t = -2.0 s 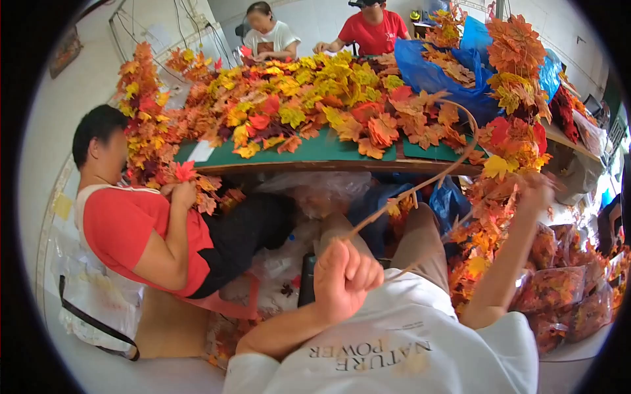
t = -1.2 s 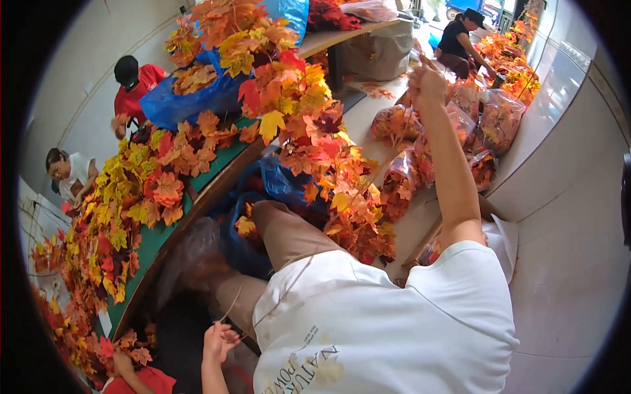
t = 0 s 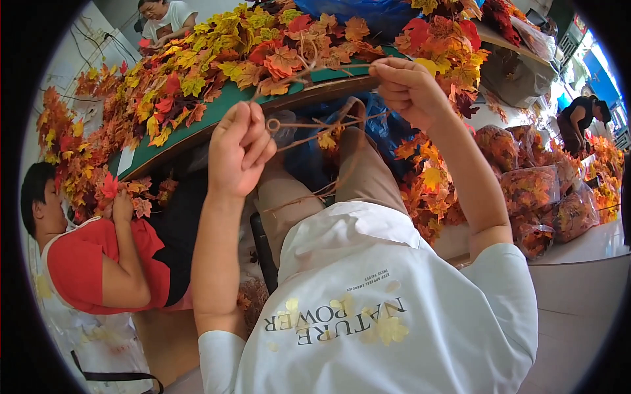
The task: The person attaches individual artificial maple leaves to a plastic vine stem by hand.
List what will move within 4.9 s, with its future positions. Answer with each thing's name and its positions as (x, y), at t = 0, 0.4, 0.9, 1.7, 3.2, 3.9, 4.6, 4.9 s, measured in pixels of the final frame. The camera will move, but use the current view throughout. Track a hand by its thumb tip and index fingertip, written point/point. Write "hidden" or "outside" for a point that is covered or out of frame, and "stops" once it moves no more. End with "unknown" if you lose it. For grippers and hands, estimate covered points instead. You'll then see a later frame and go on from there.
brown plastic vine stem: (315, 123) (311, 111) (330, 88) (268, 116) (295, 98) (307, 148) (270, 160) (279, 151)
left hand: (241, 103)/(254, 121) (223, 141)/(229, 154) (252, 154)/(258, 160) (260, 129)/(274, 136) (252, 157)/(267, 156) (303, 172)/(312, 169) (278, 174)/(275, 168) (286, 160)/(286, 156)
right hand: (384, 65)/(375, 72) (485, 75)/(473, 79) (433, 82)/(417, 89) (335, 185)/(308, 143) (351, 134)/(331, 151) (310, 139)/(301, 138) (299, 104)/(298, 104) (274, 53)/(274, 50)

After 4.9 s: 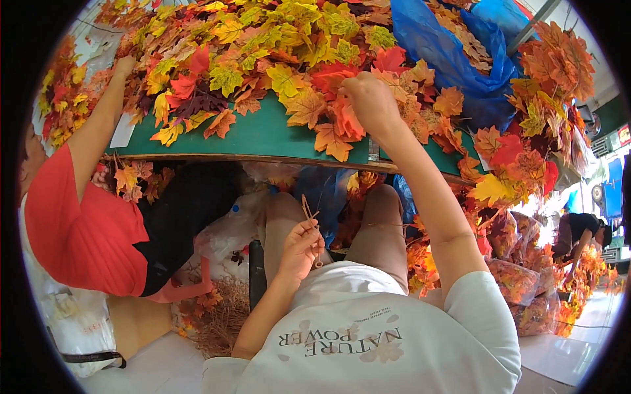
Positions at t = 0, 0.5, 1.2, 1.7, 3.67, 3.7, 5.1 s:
brown plastic vine stem: (309, 215) (313, 209) (327, 235) (330, 241) (332, 227) (333, 225) (287, 203)
orange speckled maple leaf pair: (345, 116) (356, 79) (313, 193) (316, 195) (340, 212) (340, 211) (332, 220)
left hand: (315, 231)/(315, 222) (320, 229)/(320, 221) (324, 217)/(324, 209) (330, 218)/(326, 208) (330, 223)/(332, 219) (327, 221)/(330, 220) (307, 217)/(304, 209)
right hand: (347, 92)/(348, 86) (382, 45)/(381, 45) (331, 209)/(328, 207) (340, 206)/(331, 199) (345, 231)/(342, 226) (346, 229)/(341, 226) (328, 33)/(327, 30)

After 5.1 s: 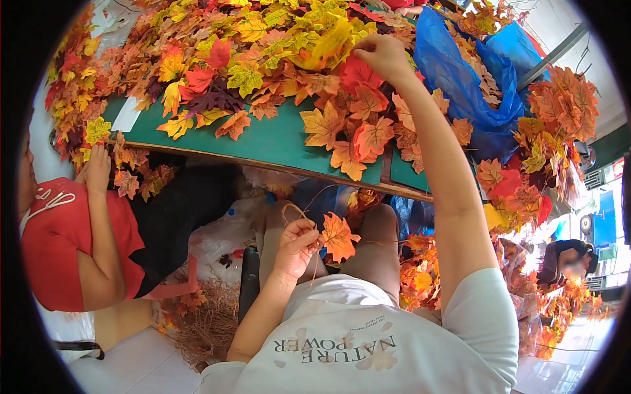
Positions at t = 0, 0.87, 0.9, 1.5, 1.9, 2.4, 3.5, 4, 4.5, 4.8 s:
brown plastic vine stem: (296, 215) (332, 250) (332, 251) (335, 258) (333, 252) (335, 266) (290, 218) (305, 214) stops
orange speckled maple leaf pair: (337, 236) (346, 253) (346, 254) (346, 257) hidden hidden (304, 238) (294, 254) stops
yellow maple leaf pair: (327, 46) (341, 202) (342, 203) (347, 206) (344, 211) (339, 233) (298, 265) (292, 282) stops
tan-orange maple leaf cluster: (322, 125) (322, 125) (322, 125) (322, 125) (322, 125) (322, 125) (322, 125) (322, 125) (321, 127) (338, 92)
left hand: (314, 231)/(312, 222) (337, 232)/(331, 222) (338, 233)/(331, 223) (343, 233)/(337, 222) (341, 228)/(333, 212) (317, 221)/(320, 220) (288, 224)/(292, 220) (297, 239)/(299, 239) (294, 234)/(301, 233) (293, 234)/(298, 234)
right hand: (358, 51)/(357, 48) (351, 212)/(349, 206) (352, 212)/(351, 205) (353, 221)/(351, 214) (350, 227)/(349, 219) (331, 239)/(328, 222) (365, 230)/(358, 219) (363, 143)/(356, 133) (339, 137)/(345, 129) (345, 96)/(348, 93)

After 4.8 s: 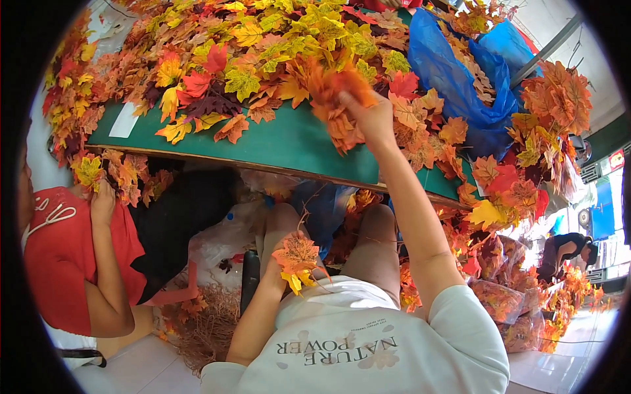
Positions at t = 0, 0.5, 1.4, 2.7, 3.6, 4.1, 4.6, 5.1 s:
brown plastic vine stem: (303, 215) (302, 217) (302, 219) (315, 193) (331, 172) (339, 233) (361, 205) (356, 252)
orange speckled maple leaf pair: (297, 254) (300, 254) (303, 255) (318, 236) (317, 191) (349, 259) (355, 267) (361, 274)
yellow maple leaf pair: (296, 280) (298, 278) (302, 278) (299, 259) (271, 191) (331, 271) (354, 274) (350, 277)
orange-red maple leaf pair: hidden hidden hidden hidden (359, 80) (347, 180) (385, 203) (371, 199)
tan-orange maple leaf cluster: (333, 94) (332, 108) (332, 108) (301, 109) (296, 129) stops
left hand: (292, 235)/(298, 235) (290, 235)/(297, 234) (291, 235)/(298, 234) (310, 205)/(311, 200) (303, 167)/(312, 158) (336, 212)/(337, 202) (358, 219)/(355, 212) (362, 224)/(360, 214)
right hand: (341, 97)/(343, 95) (361, 111)/(356, 101) (299, 111)/(291, 99) (319, 94)/(315, 88) (373, 95)/(368, 93) (353, 198)/(350, 194) (375, 215)/(376, 216) (375, 208)/(364, 213)

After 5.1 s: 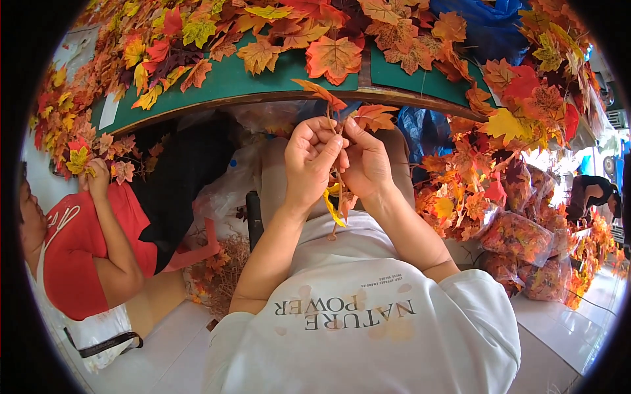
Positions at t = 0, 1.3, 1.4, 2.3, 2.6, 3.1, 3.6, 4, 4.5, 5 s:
brown plastic vine stem: (337, 172) (332, 167) (332, 166) (327, 155) (330, 120) (310, 128) (305, 127) (300, 128) stops
orange speckled maple leaf pair: (346, 200) (342, 189) (342, 188) (344, 181) (345, 181) (334, 175) (336, 183) (333, 185) stops
yellow maple leaf pair: (332, 204) (326, 193) (327, 192) (321, 210) (286, 170) (320, 200) (325, 205) stops
orange-red maple leaf pair: (347, 106) (341, 118) (342, 106) (347, 138) (336, 154) (331, 141) (324, 166) stops
salmon-orange maple leaf pair: (333, 58) (333, 58) (333, 58) (333, 58) (333, 58) (333, 58) (327, 58) (333, 43) (334, 31) (334, 10)
left hand: (339, 137)/(335, 126) (332, 134)/(330, 123) (332, 136)/(331, 124) (324, 159)/(328, 143) (324, 161)/(330, 146) (318, 138)/(325, 141) (321, 146)/(324, 135) (316, 148)/(321, 140) stops
right hand: (355, 117)/(343, 125) (341, 128)/(340, 121) (341, 129)/(340, 123) (356, 143)/(350, 130) (337, 136)/(331, 133) (338, 172)/(326, 154) (333, 27)/(338, 23) (344, 19)/(348, 16) (348, 2)/(353, 0) (359, 1)/(361, 3)

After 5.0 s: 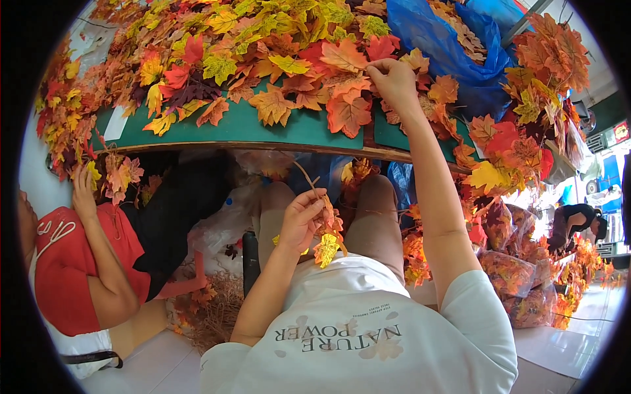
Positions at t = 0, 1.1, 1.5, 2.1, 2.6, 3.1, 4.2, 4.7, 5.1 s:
brown plastic vine stem: (310, 181) (303, 181) (293, 172) (295, 161) (286, 170) (305, 176) (267, 190) (255, 175) (285, 184)
orange speckled maple leaf pair: (334, 234) (330, 236) (328, 226) (330, 203) (322, 210) (328, 221) (305, 242) (317, 242) (318, 243)
yellow maple leaf pair: (323, 250) (320, 251) (318, 244) (316, 229) (310, 234) (305, 241) (279, 256) (277, 255) (295, 261)
orange-red maple leaf pair: (329, 217) (324, 216) (322, 201) (320, 155) (320, 172) (337, 173) (298, 224) (306, 229) (309, 233)
salmon-orange maple leaf pair: (347, 69) (355, 11) (324, 34) (291, 101) (303, 119) (298, 127) (318, 136) (285, 191) (330, 212)
left hand: (320, 200)/(324, 191) (314, 202)/(319, 192) (301, 187)/(305, 171) (302, 165)/(306, 147) (295, 167)/(296, 150) (312, 187)/(316, 169) (284, 209)/(282, 193) (301, 210)/(298, 200) (307, 204)/(299, 192)
right hand: (372, 65)/(372, 66) (378, 3)/outside (356, 33)/(353, 24) (327, 123)/(317, 114) (348, 144)/(318, 143) (342, 150)/(327, 129) (352, 122)/(348, 104) (310, 201)/(306, 192) (325, 222)/(320, 212)

